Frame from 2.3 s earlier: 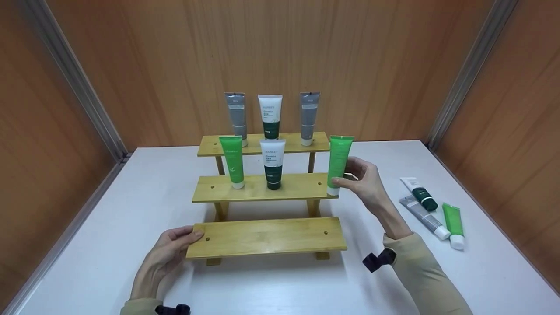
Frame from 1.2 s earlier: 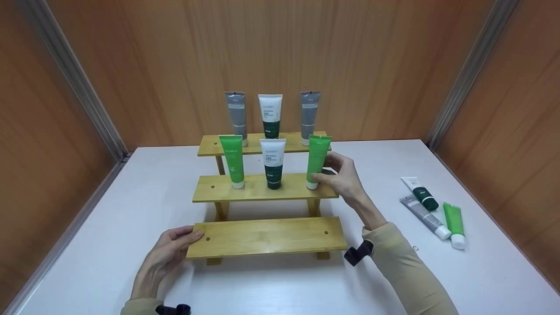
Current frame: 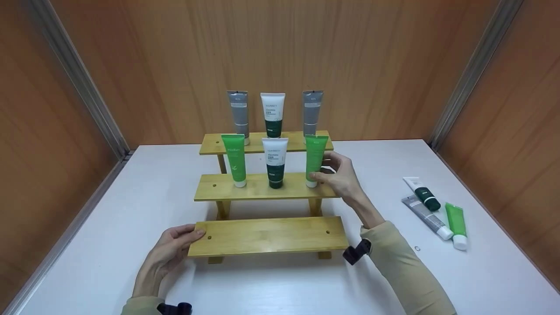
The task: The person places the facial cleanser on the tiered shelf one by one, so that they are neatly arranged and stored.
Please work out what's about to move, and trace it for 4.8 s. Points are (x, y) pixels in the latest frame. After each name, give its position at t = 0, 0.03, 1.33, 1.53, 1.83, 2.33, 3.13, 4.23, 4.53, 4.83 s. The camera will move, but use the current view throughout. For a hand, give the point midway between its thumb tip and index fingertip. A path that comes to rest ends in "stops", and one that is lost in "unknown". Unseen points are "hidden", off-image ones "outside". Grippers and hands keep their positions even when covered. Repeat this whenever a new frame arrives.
gray cleanser tube: (427, 216) (427, 216) (427, 216) (427, 216) (427, 216) (426, 216) (421, 220) (415, 224) stops
right hand: (307, 166) (307, 166) (411, 205) (419, 212) (422, 219) (425, 222) (423, 223) (419, 227) stops

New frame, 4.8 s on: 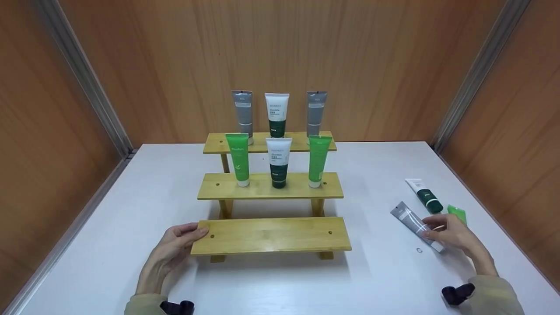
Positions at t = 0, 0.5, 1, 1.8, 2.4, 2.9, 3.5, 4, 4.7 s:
gray cleanser tube: (417, 225) (416, 222) (413, 216) (401, 203) (393, 199) (382, 195) (367, 193) (346, 194) (310, 199)
right hand: (419, 228) (418, 226) (413, 221) (400, 212) (389, 204) (378, 198) (361, 196) (339, 198) (303, 200)

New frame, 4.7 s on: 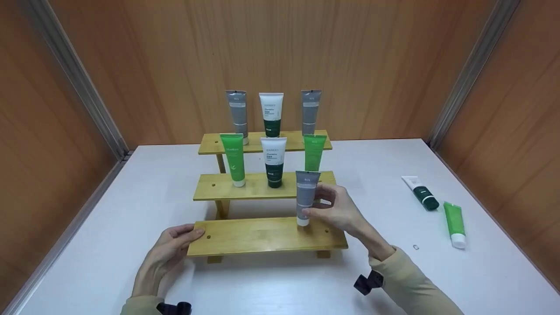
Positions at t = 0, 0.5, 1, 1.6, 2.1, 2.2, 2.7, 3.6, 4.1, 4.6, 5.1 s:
gray cleanser tube: (305, 198) (282, 200) (265, 203) (247, 208) (236, 211) stops
right hand: (298, 199) (276, 201) (259, 206) (241, 211) (231, 214) (230, 215) (228, 217) (248, 214) (308, 196) (382, 183) (410, 192)

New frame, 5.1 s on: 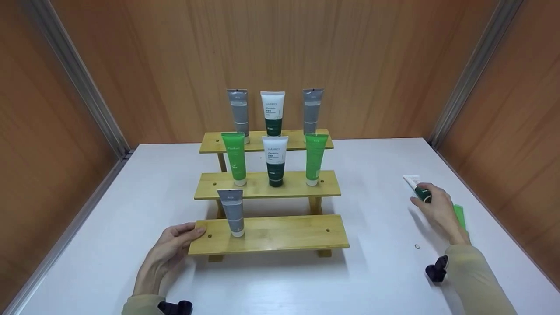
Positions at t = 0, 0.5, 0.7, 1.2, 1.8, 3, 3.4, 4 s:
white and dark green cleanser tube: (422, 192) (421, 192) (421, 192) (417, 194) (411, 200) (407, 207) stops
right hand: (411, 192) (416, 197) (417, 198) (419, 201) (416, 203) (410, 206) stops

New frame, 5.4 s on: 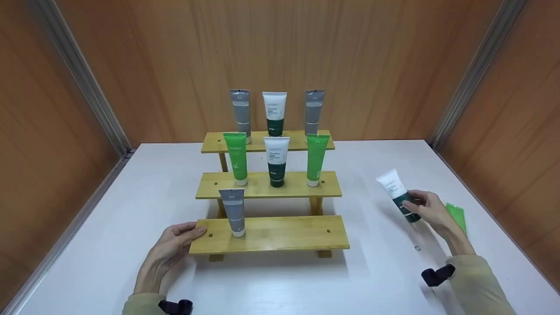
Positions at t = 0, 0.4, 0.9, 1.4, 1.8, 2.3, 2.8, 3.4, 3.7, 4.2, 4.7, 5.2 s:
white and dark green cleanser tube: (400, 197) (396, 193) (386, 192) (373, 194) (359, 196) (342, 198) (325, 201) (303, 206) (293, 209) (282, 210) stops
right hand: (398, 199) (393, 195) (384, 195) (369, 195) (355, 197) (337, 198) (319, 201) (297, 206) (288, 207) (278, 210) stops

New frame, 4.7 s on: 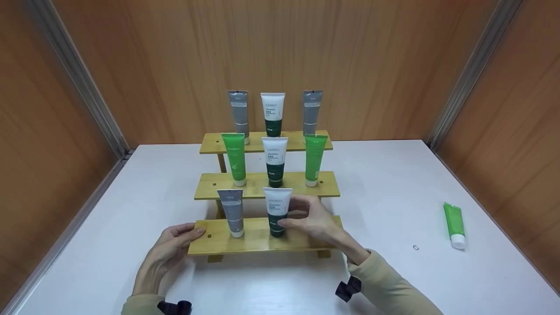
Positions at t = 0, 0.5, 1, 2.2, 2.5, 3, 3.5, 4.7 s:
right hand: (274, 212) (273, 213) (277, 212) (430, 205) (443, 215) (443, 218) (442, 216) (451, 223)

